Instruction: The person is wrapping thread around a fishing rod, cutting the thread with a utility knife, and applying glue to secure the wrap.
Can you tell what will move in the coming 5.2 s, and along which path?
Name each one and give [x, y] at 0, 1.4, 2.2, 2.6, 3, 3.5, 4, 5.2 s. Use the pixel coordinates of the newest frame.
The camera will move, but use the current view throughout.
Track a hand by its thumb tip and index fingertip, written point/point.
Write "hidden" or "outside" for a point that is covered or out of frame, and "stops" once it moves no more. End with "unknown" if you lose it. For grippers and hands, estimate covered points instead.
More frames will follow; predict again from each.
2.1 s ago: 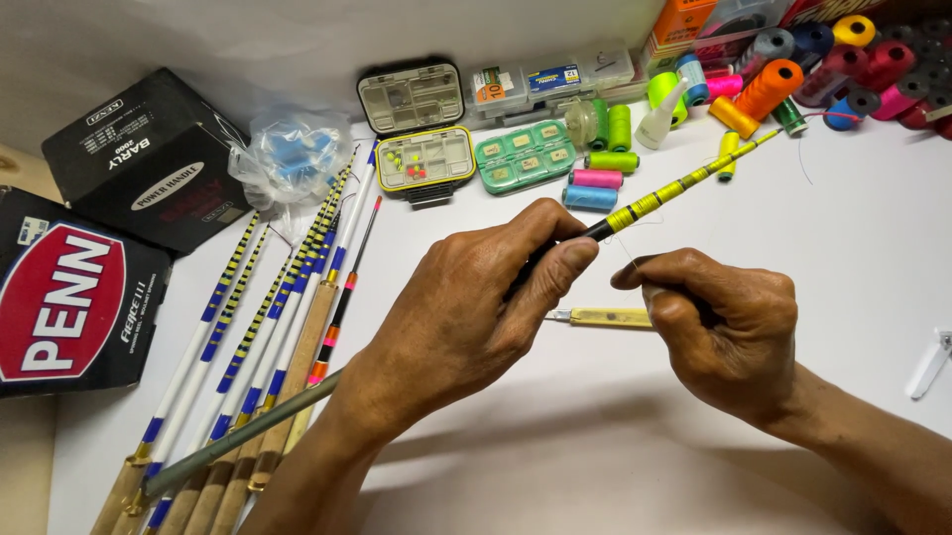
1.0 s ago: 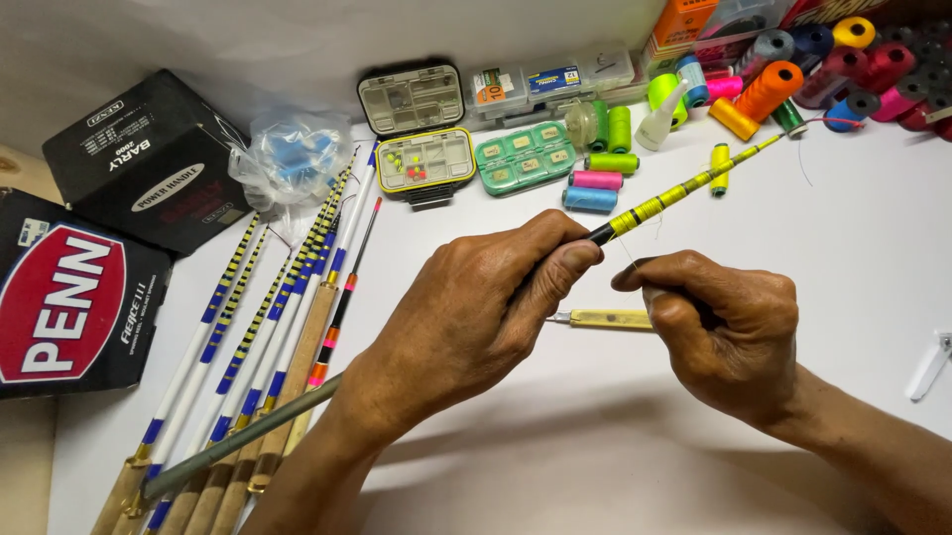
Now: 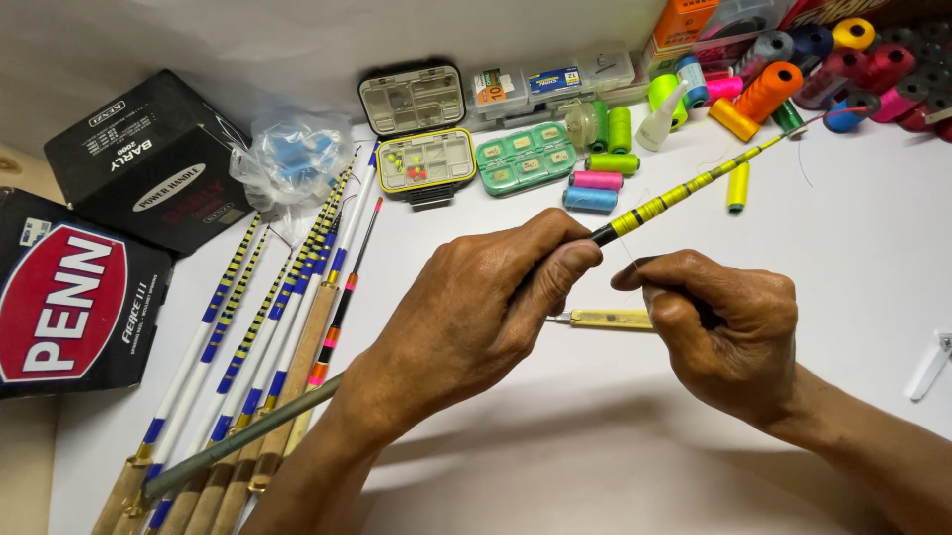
fishing rod with yellow and black tip: [528, 273] [530, 275] [516, 270] [504, 254] [496, 250] [505, 252] [521, 265] [524, 282]
yellow utility knife: [613, 318] [613, 318] [613, 318] [592, 320] [588, 308] [656, 209] [655, 277] [658, 294]
left hand: [590, 257]/[575, 276] [591, 258]/[582, 274] [588, 252]/[613, 196] [583, 244]/[598, 184] [551, 237]/[584, 181] [579, 253]/[586, 188] [598, 297]/[597, 211] [606, 291]/[612, 232]
right hand: [665, 289]/[625, 287] [665, 289]/[625, 287] [672, 262]/[629, 263] [592, 345]/[589, 306] [610, 325]/[590, 295] [670, 221]/[651, 214] [676, 288]/[640, 289] [681, 302]/[641, 299]

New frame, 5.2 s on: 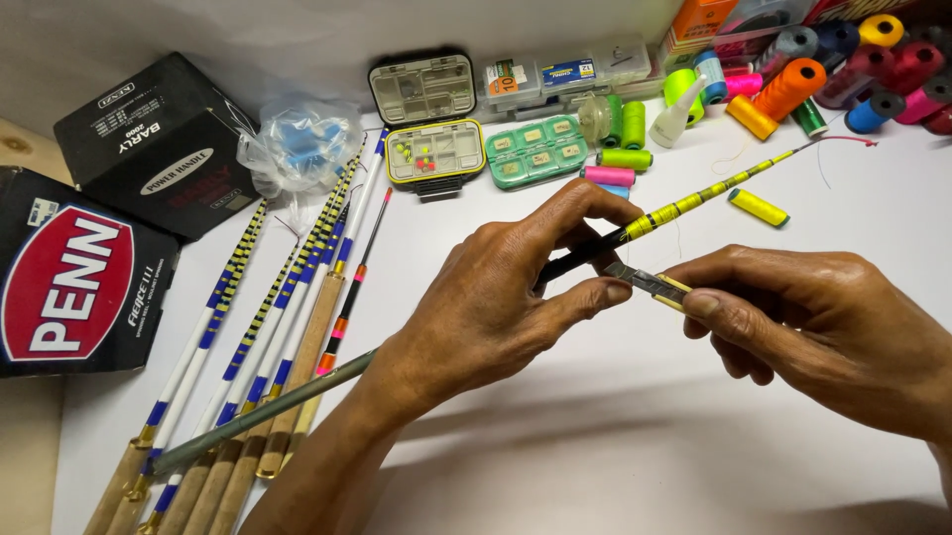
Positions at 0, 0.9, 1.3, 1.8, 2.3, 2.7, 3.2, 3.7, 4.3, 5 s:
yellow utility knife: [672, 293] [676, 342] [598, 338] [626, 332] stops
thin yellow thread: hidden hidden hidden [617, 241] [622, 229] [637, 223] [639, 223] [631, 226] stops
left hand: [620, 289]/[629, 228] [618, 292]/[622, 225] [602, 280]/[631, 214] [578, 240]/[622, 194] [577, 244]/[623, 194] [583, 243]/[628, 197] [586, 248]/[632, 205] stops
right hand: [694, 302]/[653, 298] [690, 351]/[666, 352] [606, 346]/[571, 324] [651, 263]/[641, 243] [627, 241]/[632, 249] [658, 229]/[663, 230] [661, 226]/[665, 234] [650, 233]/[660, 234] [637, 244]/[650, 242] [633, 244]/[649, 250]

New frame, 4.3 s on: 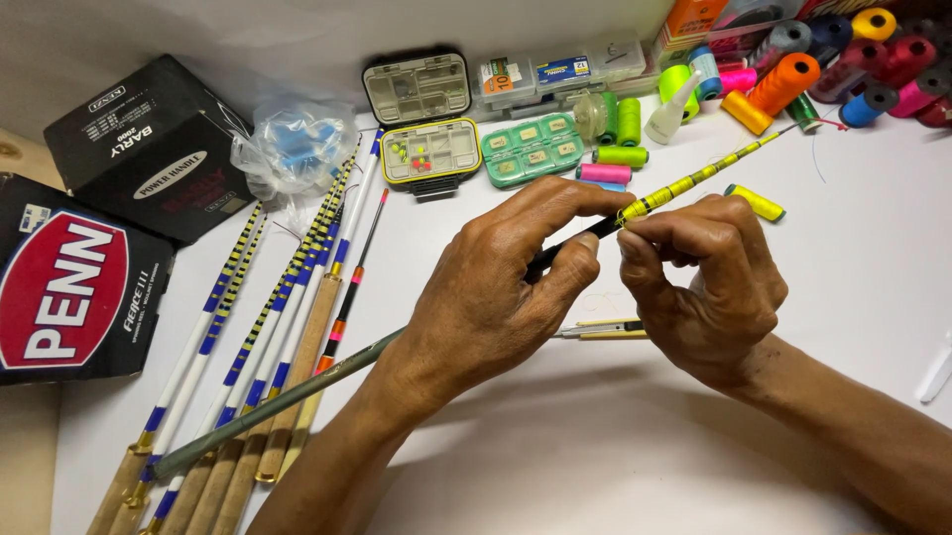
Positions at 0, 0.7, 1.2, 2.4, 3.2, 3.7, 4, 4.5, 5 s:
thin yellow thread: [620, 224] [621, 224] [627, 229] [639, 238] [630, 242] [629, 241] [629, 241] [627, 240] [626, 232]
left hand: [582, 243]/[627, 204] [584, 241]/[629, 202] [609, 232]/[633, 205] [615, 234]/[637, 213] [612, 234]/[635, 218] [612, 235]/[635, 222] [610, 235]/[637, 218] [614, 237]/[637, 220] [600, 234]/[633, 219]
right hand: [633, 240]/[646, 238] [630, 240]/[646, 247] [637, 242]/[650, 238] [650, 248]/[665, 246] [641, 254]/[655, 249] [637, 248]/[654, 247] [638, 246]/[656, 245] [635, 244]/[654, 243] [633, 243]/[641, 242]

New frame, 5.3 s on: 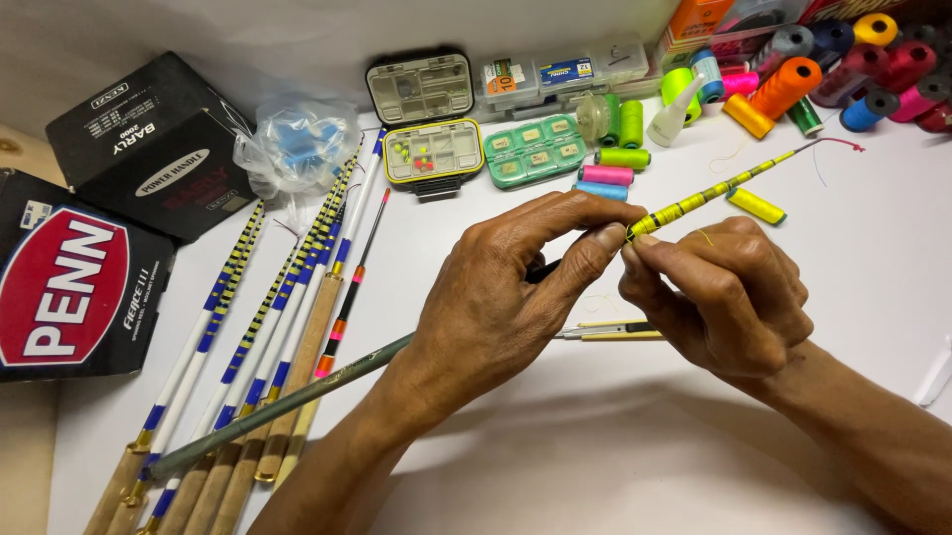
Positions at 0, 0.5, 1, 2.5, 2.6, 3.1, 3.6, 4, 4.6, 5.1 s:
thin yellow thread: [631, 238] [639, 241] [655, 250] [652, 227] [654, 226] [660, 222] [674, 211] [659, 232] [648, 233] [676, 254]
left hand: [621, 234]/[643, 219] [596, 242]/[640, 218] [575, 249]/[642, 215] [612, 240]/[636, 197] [609, 241]/[636, 199] [609, 237]/[634, 197] [613, 236]/[635, 196] [590, 237]/[599, 249] [589, 229]/[623, 267] [588, 258]/[619, 251]
right hand: [636, 249]/[649, 247] [640, 256]/[659, 243] [643, 255]/[614, 251] [691, 222]/[668, 230] [692, 219]/[669, 229] [706, 218]/[684, 231] [733, 203]/[715, 208] [715, 225]/[702, 234] [699, 222]/[682, 237] [727, 255]/[712, 262]

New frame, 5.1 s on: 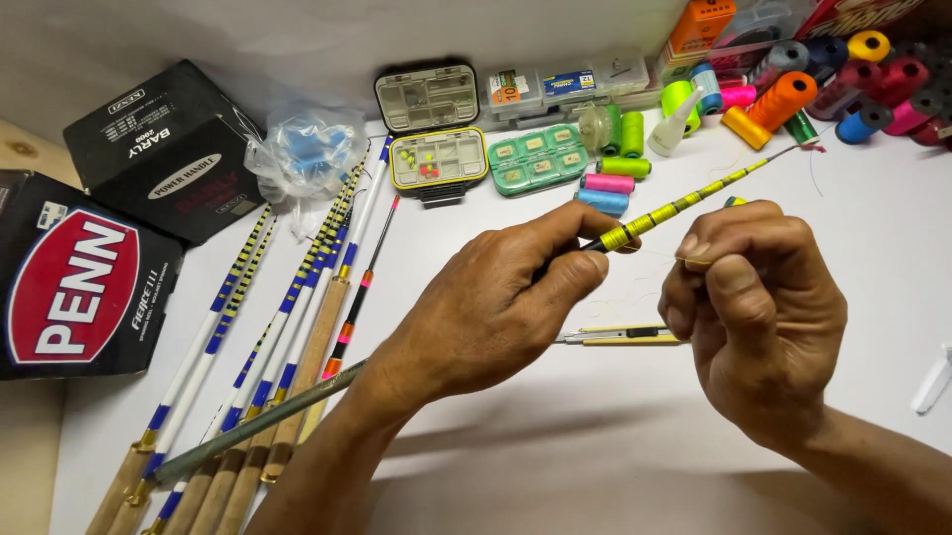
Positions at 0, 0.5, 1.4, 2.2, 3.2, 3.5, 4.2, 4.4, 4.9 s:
fishing rod with yellow and black tip: [528, 282] [530, 288] [537, 285] [534, 291] [507, 295] [511, 288] [514, 287] [516, 283] [504, 292]
thin yellow thread: [677, 259] [646, 267] [649, 258] [659, 266] [663, 250] [672, 236] [648, 230] [657, 228] [647, 227]
left hand: [592, 261]/[621, 256] [664, 293]/[617, 273] [671, 276]/[592, 283] [676, 295]/[613, 279] [598, 249]/[633, 227] [615, 236]/[613, 262] [630, 244]/[644, 200] [632, 245]/[652, 193] [621, 251]/[641, 190]
right hand: [726, 259]/[712, 266] [721, 258]/[705, 256] [720, 246]/[704, 251] [738, 252]/[712, 254] [730, 240]/[713, 284] [708, 249]/[728, 246] [665, 251]/[660, 242] [674, 245]/[679, 243] [663, 239]/[668, 237]

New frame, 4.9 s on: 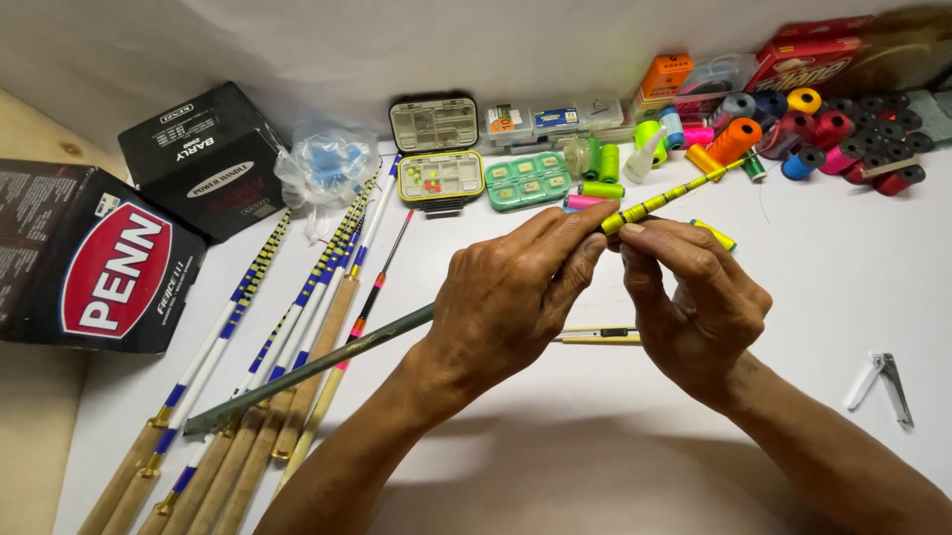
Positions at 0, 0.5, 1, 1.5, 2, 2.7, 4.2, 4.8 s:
fishing rod with yellow and black tip: [503, 278] [479, 277] [476, 273] [478, 273] [475, 273] [487, 271] stops
thin yellow thread: [619, 232] [589, 222] [589, 215] [589, 216] [590, 213] [594, 218] [605, 221] [598, 216]
left hand: [597, 248]/[615, 202] [572, 238]/[582, 183] [572, 232]/[579, 172] [574, 229]/[577, 172] [570, 227]/[579, 175] [581, 229]/[584, 185] [574, 224]/[586, 193] [585, 224]/[589, 199]
right hand: [631, 243]/[634, 240] [603, 235]/[604, 230] [605, 230]/[607, 220] [605, 225]/[608, 221] [604, 226]/[608, 218] [607, 235]/[609, 228] [626, 236]/[626, 226] [625, 230]/[614, 222]

